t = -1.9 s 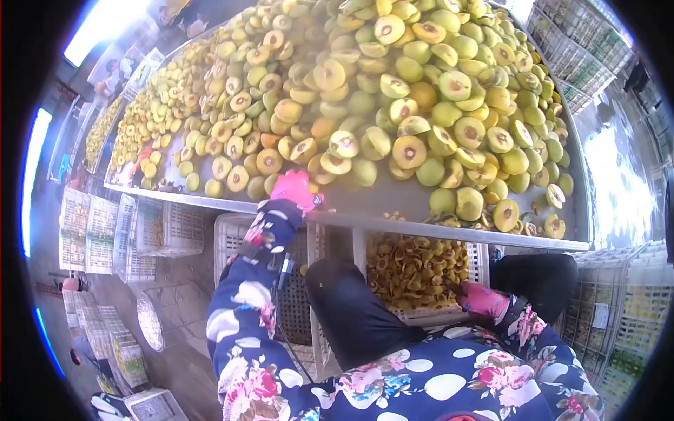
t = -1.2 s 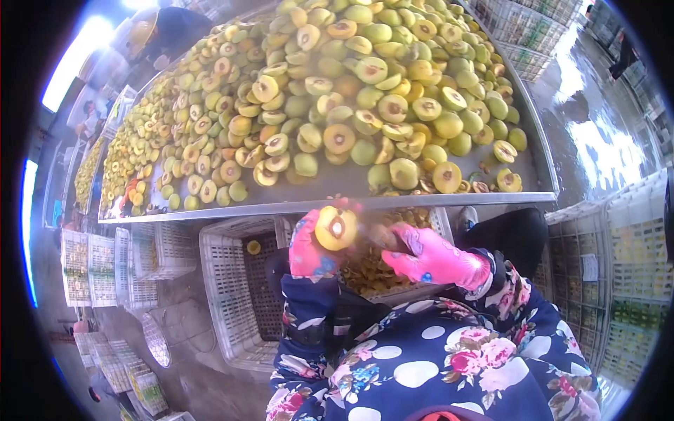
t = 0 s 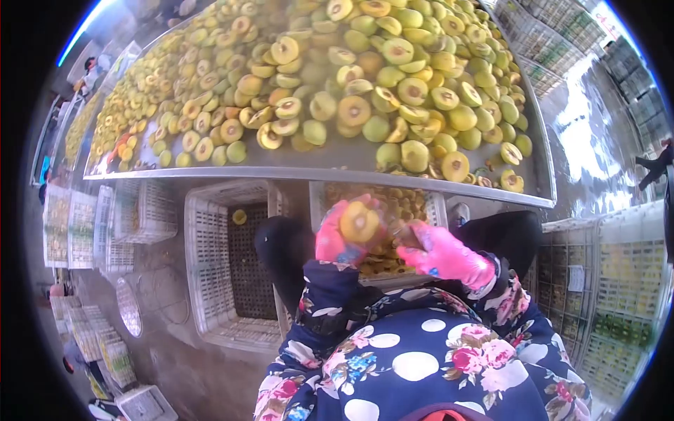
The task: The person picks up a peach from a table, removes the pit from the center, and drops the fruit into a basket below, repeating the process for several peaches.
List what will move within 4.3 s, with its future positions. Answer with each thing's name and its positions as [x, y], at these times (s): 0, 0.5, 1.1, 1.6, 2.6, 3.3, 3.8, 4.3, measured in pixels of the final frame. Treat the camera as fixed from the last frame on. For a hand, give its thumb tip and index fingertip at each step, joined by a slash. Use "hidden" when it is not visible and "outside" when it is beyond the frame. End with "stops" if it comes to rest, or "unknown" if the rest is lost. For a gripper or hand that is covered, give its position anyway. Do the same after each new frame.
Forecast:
small pitting knife: [403, 235] [398, 234] [390, 245] [385, 254] [409, 249] [417, 201] [439, 188] [422, 222]
yellow-green peach half: [359, 222] [376, 225] [377, 231] [329, 234] [227, 238] hidden hidden hidden
yellow-green peach half: hidden hidden hidden hidden hidden [320, 160] [407, 200] [377, 208]
left hand: [339, 202]/[364, 196] [360, 202]/[381, 200] [374, 216]/[382, 216] [381, 217]/[377, 216] [221, 181]/[212, 176] [314, 158]/[306, 142] [395, 188]/[399, 171] [349, 181]/[374, 174]
right hand: [404, 252]/[403, 238] [398, 251]/[405, 239] [396, 264]/[396, 260] [389, 271]/[395, 271] [410, 263]/[414, 263] [410, 217]/[407, 215] [433, 199]/[421, 198] [419, 243]/[422, 235]

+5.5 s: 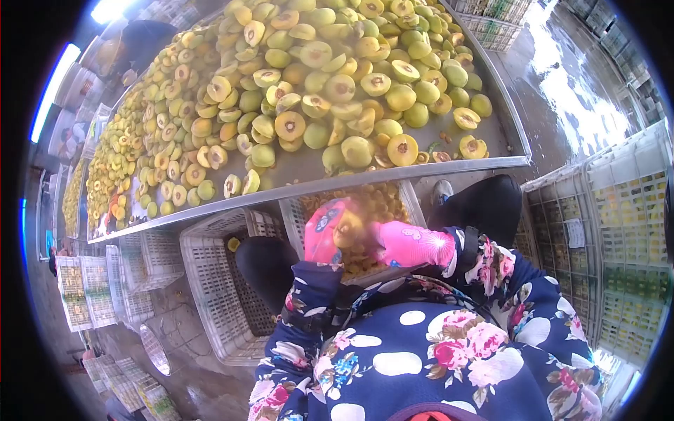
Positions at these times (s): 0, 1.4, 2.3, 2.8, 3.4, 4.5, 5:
small pitting knife: [369, 238] [382, 241] [359, 220] [359, 220] [360, 208] [375, 197] [358, 226]
yellow-green peach half: [233, 186] [239, 180] [331, 213] [340, 212] [340, 205] [357, 213] [343, 214]
left hand: [338, 205]/[348, 202] [244, 179]/[235, 171] [306, 194]/[330, 182] [316, 197]/[337, 186] [323, 194]/[341, 180] [347, 204]/[356, 192] [328, 200]/[333, 190]
right hand: [375, 254]/[377, 243] [388, 254]/[398, 251] [362, 242]/[370, 238] [360, 242]/[366, 227] [356, 224]/[357, 214] [366, 214]/[372, 205] [356, 243]/[360, 229]

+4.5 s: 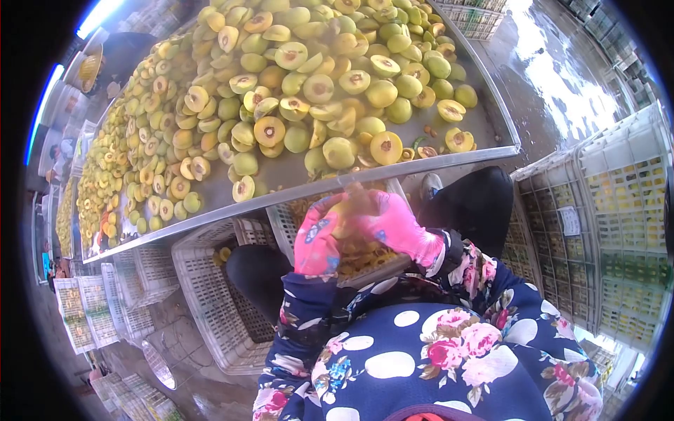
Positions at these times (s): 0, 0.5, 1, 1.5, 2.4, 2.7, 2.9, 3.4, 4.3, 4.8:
small pitting knife: [359, 200] [343, 232] [350, 231] [352, 233] [353, 245] [338, 249] [367, 248] [367, 229] [334, 225] [343, 234]
yellow-green peach half: [341, 218] [328, 219] [328, 221] [340, 219] [345, 237] [326, 231] [206, 252] hidden hidden hidden
yellow-green peach half: [243, 189] [243, 189] [243, 189] [243, 189] [243, 189] [243, 189] [243, 189] [253, 182] [314, 222] [324, 226]
left hand: [330, 210]/[339, 196] [311, 206]/[317, 195] [304, 209]/[321, 195] [326, 201]/[329, 198] [343, 221]/[348, 216] [311, 215]/[317, 210] [190, 235]/[195, 232] [254, 181]/[241, 173] [283, 207]/[312, 194] [301, 206]/[324, 203]
right hand: [351, 218]/[358, 207] [341, 250]/[346, 234] [354, 247]/[360, 235] [352, 247]/[350, 231] [357, 263]/[377, 274] [351, 267]/[352, 278] [371, 262]/[376, 257] [365, 245]/[371, 245] [341, 245]/[337, 214] [353, 249]/[343, 234]

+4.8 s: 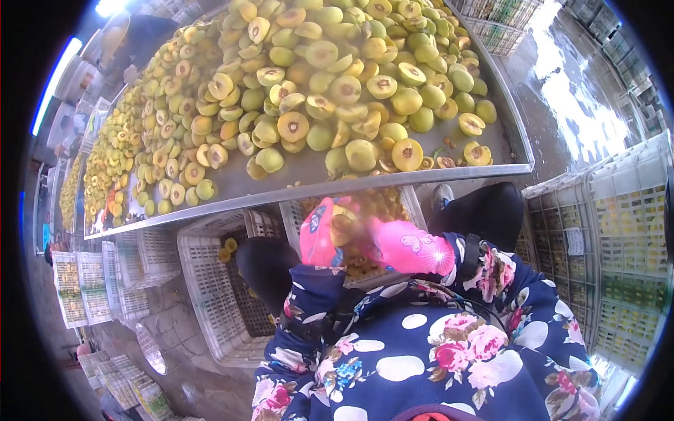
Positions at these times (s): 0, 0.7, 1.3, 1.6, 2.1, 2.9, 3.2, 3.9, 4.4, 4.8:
small pitting knife: [361, 234] [359, 234] [359, 238] [361, 235] [363, 239] [364, 244] [364, 240] [367, 254] [366, 239] [385, 244]
yellow-green peach half: [343, 224] [343, 224] [350, 225] [353, 228] [354, 231] [360, 235] [356, 232] [362, 243] [309, 225] hidden
left hand: [325, 202]/[347, 202] [322, 205]/[339, 200] [340, 209]/[349, 206] [340, 209]/[344, 209] [349, 220]/[351, 213] [357, 219]/[361, 217] [355, 224]/[363, 220] [355, 222]/[363, 228] [283, 220]/[299, 210] [244, 177]/[230, 161]
right hand: [370, 249]/[362, 234] [380, 256]/[356, 235] [365, 251]/[366, 248] [367, 252]/[373, 252] [367, 258]/[381, 264] [371, 263]/[389, 269] [371, 259]/[389, 268] [370, 267]/[386, 274] [376, 264]/[390, 274] [387, 256]/[396, 252]

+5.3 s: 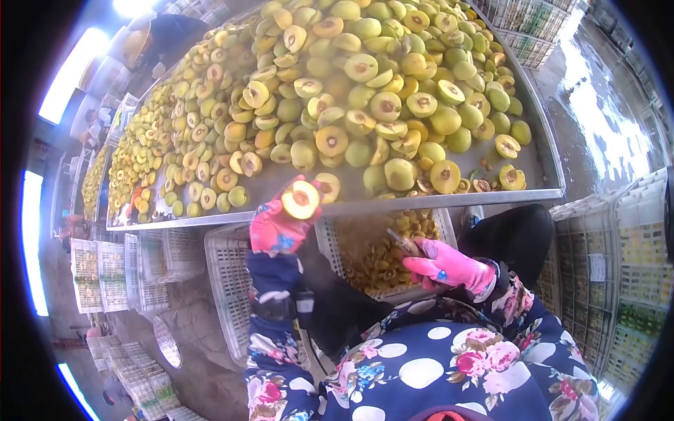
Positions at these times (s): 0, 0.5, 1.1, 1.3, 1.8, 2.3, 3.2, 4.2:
small pitting knife: [403, 243] [409, 250] [410, 252] [404, 252] [402, 261] [392, 272] hidden [406, 249]
yellow-green peach half: [301, 199] [374, 232] [387, 241] [390, 241] [391, 240] [375, 249] hidden hidden
yellow-green peach half: [326, 188] [326, 188] [326, 188] [326, 188] [326, 188] [326, 188] [330, 185] [393, 248]
left hand: [276, 194]/[301, 178] [350, 223]/[373, 205] [365, 221]/[387, 213] [370, 221]/[388, 214] [379, 223]/[390, 221] [353, 235]/[367, 225] [328, 188]/[310, 187] [364, 218]/[389, 212]
right hand: [407, 263]/[406, 261] [407, 269]/[405, 264] [411, 275]/[418, 260] [405, 274]/[407, 254] [404, 281]/[403, 270] [402, 293]/[404, 301] [427, 279]/[427, 275] [411, 267]/[419, 254]

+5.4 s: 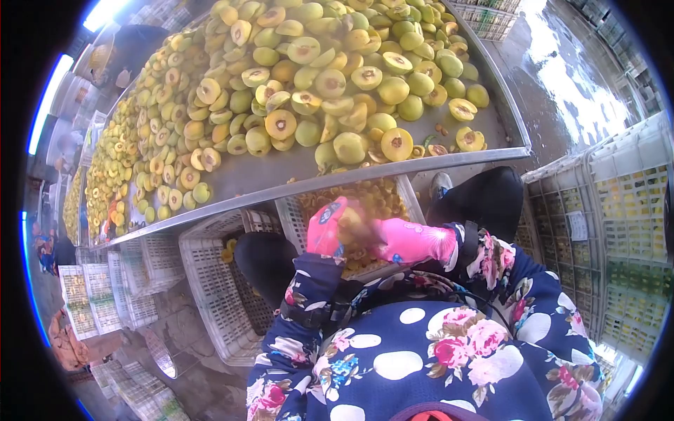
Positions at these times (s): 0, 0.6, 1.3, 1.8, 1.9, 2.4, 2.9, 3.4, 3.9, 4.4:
small pitting knife: [363, 233] [356, 246] [378, 235] [377, 209] [373, 204] [368, 203] [363, 210] [362, 222] [354, 230] [353, 232]
yellow-green peach half: [280, 124] [280, 124] [278, 143] [277, 161] [282, 170] [330, 197] [339, 204] [349, 206] [344, 213] [346, 215]
left hand: [339, 199]/[350, 202] [332, 204]/[343, 204] [289, 119]/[276, 118] [290, 163]/[264, 145] [289, 171]/[269, 157] [302, 182]/[328, 173] [308, 189]/[334, 175] [335, 186]/[343, 184] [326, 198]/[333, 192] [325, 200]/[337, 193]
right hand: [372, 250]/[371, 240] [365, 267]/[380, 273] [380, 246]/[394, 243] [378, 233]/[381, 226] [374, 230]/[374, 221] [365, 223]/[364, 217] [366, 235]/[373, 220] [370, 244]/[375, 235] [361, 251]/[372, 259] [357, 250]/[377, 262]

